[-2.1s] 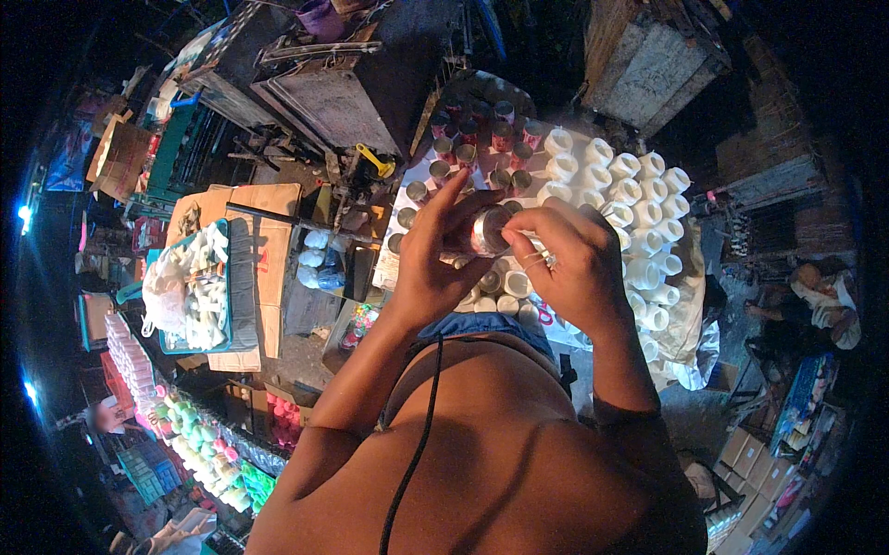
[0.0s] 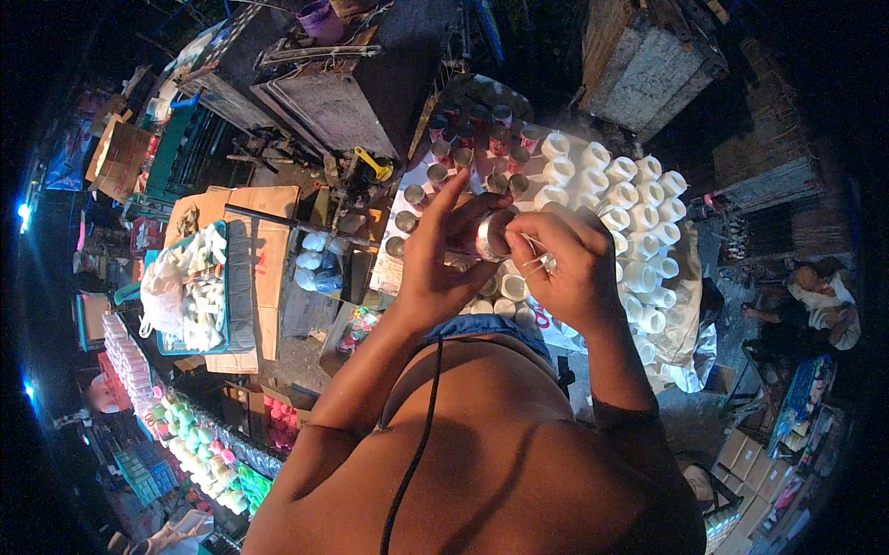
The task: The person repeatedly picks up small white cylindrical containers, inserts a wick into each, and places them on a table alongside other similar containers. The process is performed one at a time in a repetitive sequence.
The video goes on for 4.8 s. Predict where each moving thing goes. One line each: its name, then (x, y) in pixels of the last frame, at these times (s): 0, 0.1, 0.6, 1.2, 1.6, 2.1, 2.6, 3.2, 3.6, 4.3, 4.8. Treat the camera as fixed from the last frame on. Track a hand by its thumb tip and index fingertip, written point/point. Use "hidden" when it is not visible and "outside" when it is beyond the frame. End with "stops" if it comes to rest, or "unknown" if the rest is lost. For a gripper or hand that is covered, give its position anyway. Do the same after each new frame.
red tin can mold: (485, 234) (484, 234) (448, 202) (453, 202) (452, 205) (439, 216) (498, 238) (503, 253) (511, 260) (516, 226) (506, 221)
bunch of white wicks: (536, 253) (532, 252) (590, 234) (542, 256) (537, 254) (531, 236) hidden hidden hidden (583, 323) (547, 271)
left hand: (505, 263)/(462, 167) (497, 260)/(462, 173) (420, 181)/(444, 169) (412, 174)/(447, 169) (404, 176)/(432, 173) (411, 184)/(442, 183) (486, 212)/(507, 215) (495, 225)/(518, 237) (507, 224)/(525, 236) (528, 267)/(521, 218) (518, 248)/(515, 196)
right hand: (516, 241)/(520, 233) (514, 237)/(517, 229) (551, 204)/(557, 185) (495, 257)/(480, 222) (493, 256)/(480, 239) (483, 264)/(474, 245) (524, 288)/(531, 275) (524, 300)/(528, 270) (511, 315)/(526, 290) (559, 283)/(573, 272) (520, 245)/(532, 234)

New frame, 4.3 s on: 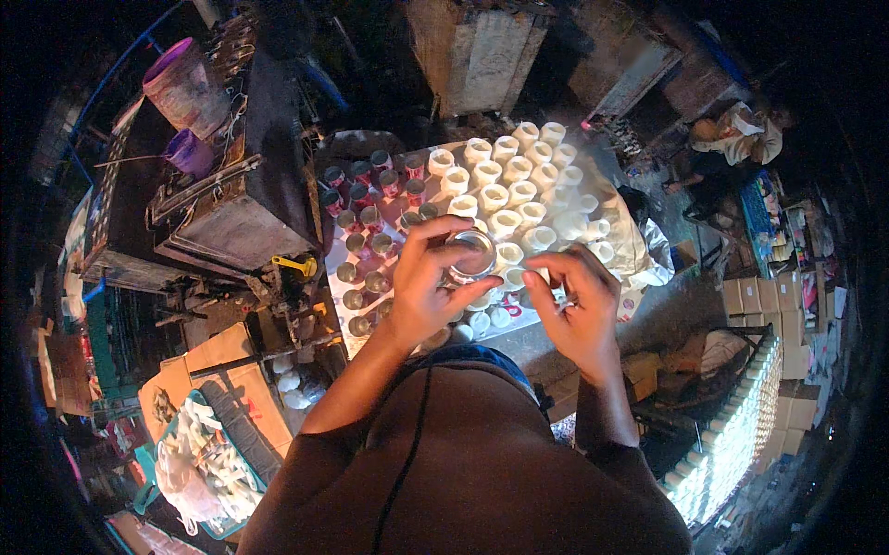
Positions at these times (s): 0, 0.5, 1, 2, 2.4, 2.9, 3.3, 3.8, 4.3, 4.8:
red tin can mold: (468, 257) (458, 256) (446, 239) (352, 302) (396, 302) (401, 297) (407, 293) (391, 271) (378, 273) (384, 277)
bunch of white wicks: (564, 297) (518, 277) (503, 248) (449, 263) (432, 267) (444, 277) (444, 263) (479, 256) (454, 285) (443, 307)
left hand: (494, 281)/(471, 249) (477, 272)/(456, 234) (458, 249)/(431, 210) (319, 284)/(335, 271) (401, 266)/(403, 261) (409, 259)/(410, 253) (415, 257)/(414, 251) (399, 281)/(339, 219) (404, 295)/(327, 225) (403, 294)/(337, 233)
right hand: (528, 279)/(534, 265) (485, 270)/(490, 257) (494, 243)/(498, 230) (425, 278)/(426, 271) (436, 281)/(438, 273) (447, 284)/(448, 275) (424, 272)/(427, 257) (447, 258)/(440, 249) (420, 266)/(422, 254) (411, 279)/(411, 269)

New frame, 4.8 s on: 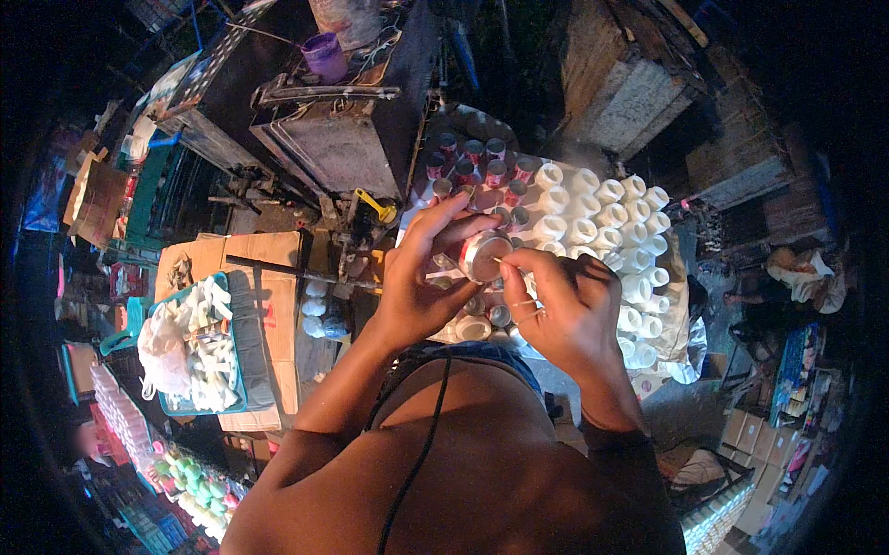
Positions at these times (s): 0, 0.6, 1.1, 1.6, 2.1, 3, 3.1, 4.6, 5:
red tin can mold: (481, 255) (475, 256) (490, 268) (491, 266) (491, 265) (504, 263) (505, 263) (464, 230) (460, 234)
bunch of white wicks: (526, 308) (518, 289) (533, 285) (535, 271) (533, 286) (544, 274) (544, 275) (536, 273) (538, 290)
left hand: (487, 279)/(461, 195) (470, 276)/(472, 202) (488, 290)/(493, 225) (489, 289)/(498, 240) (493, 287)/(496, 239) (500, 287)/(513, 247) (500, 287)/(514, 247) (430, 198)/(461, 195) (429, 204)/(461, 207)
right hand: (509, 269)/(515, 261) (508, 274)/(509, 257) (516, 276)/(527, 239) (520, 266)/(530, 257) (522, 282)/(517, 257) (538, 270)/(539, 252) (539, 271)/(542, 257) (500, 283)/(485, 252) (506, 290)/(490, 261)

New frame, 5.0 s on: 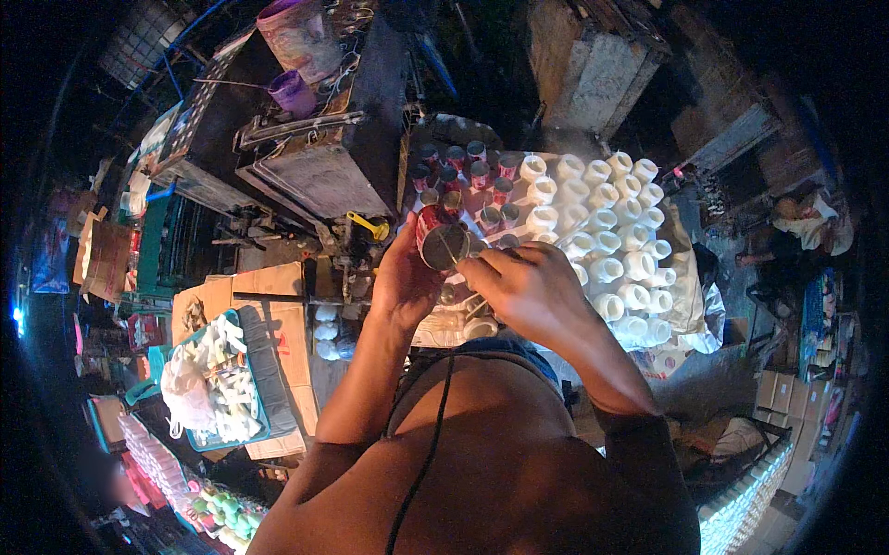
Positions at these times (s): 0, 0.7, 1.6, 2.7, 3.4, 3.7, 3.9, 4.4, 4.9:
red tin can mold: (442, 239) (442, 244) (446, 263) (479, 191) (479, 200) stops
red tin can mold: (501, 190) (501, 190) (501, 190) hidden (503, 191) (502, 194) (507, 186) (451, 256) (505, 259)
bunch of white wicks: (521, 280) (514, 287) (510, 287) (408, 261) (375, 296) (381, 286) (415, 281) (499, 252) (554, 261)
left hand: (407, 215)/(437, 212) (413, 217)/(440, 212) (425, 230)/(450, 228) (380, 246)/(396, 240) (348, 295)/(359, 285) (364, 285)/(371, 279) (387, 276)/(400, 271) (456, 238)/(455, 231) (534, 244)/(533, 239)
right hand: (489, 285)/(469, 260) (470, 287)/(466, 272) (476, 278)/(479, 271) (476, 201)/(484, 177) (501, 186)/(510, 177) (509, 181)/(513, 178) (517, 178)/(520, 177) (509, 256)/(516, 245) (545, 252)/(543, 248)

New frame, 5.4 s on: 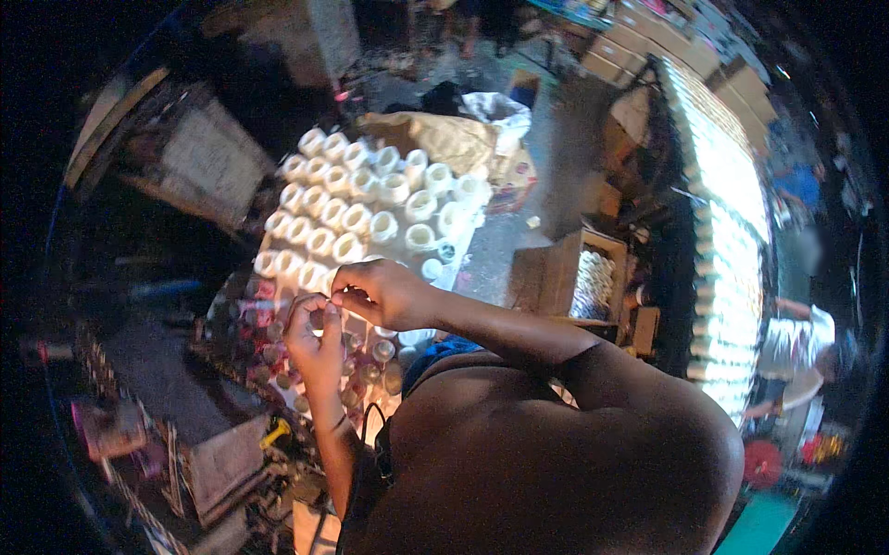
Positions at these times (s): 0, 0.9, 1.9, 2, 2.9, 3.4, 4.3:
red tin can mold: (320, 330) (367, 294) (355, 287) (348, 291) (322, 337) (318, 345) (350, 342)
bunch of white wicks: (353, 294) (415, 270) (401, 275) (395, 278) (344, 325) (359, 296) (380, 260)
left hand: (329, 307)/(326, 305) (375, 301)/(343, 258) (378, 302)/(337, 267) (374, 304)/(331, 271) (337, 347)/(300, 321) (344, 345)/(301, 325) (377, 330)/(364, 323)
right hand: (340, 304)/(342, 294) (412, 280)/(411, 267) (376, 281)/(371, 268) (370, 284)/(365, 272) (335, 332)/(328, 322) (340, 308)/(330, 298) (367, 254)/(368, 250)

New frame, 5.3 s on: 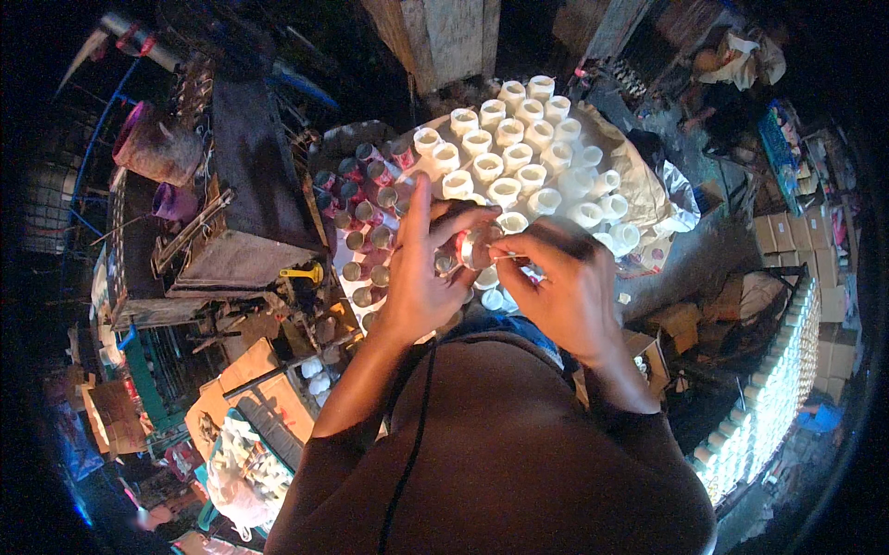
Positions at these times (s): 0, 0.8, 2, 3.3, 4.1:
red tin can mold: (472, 247) (471, 250) (544, 263) (547, 270) (531, 279)
bunch of white wicks: (520, 259) (504, 261) (630, 326) (642, 339) (572, 296)
left hand: (479, 258)/(419, 170) (477, 267)/(431, 180) (536, 267)/(543, 239) (543, 289)/(555, 253) (543, 292)/(546, 259)
right hand: (504, 260)/(507, 250) (501, 256)/(502, 231) (556, 284)/(572, 275) (577, 306)/(586, 295) (543, 295)/(567, 270)

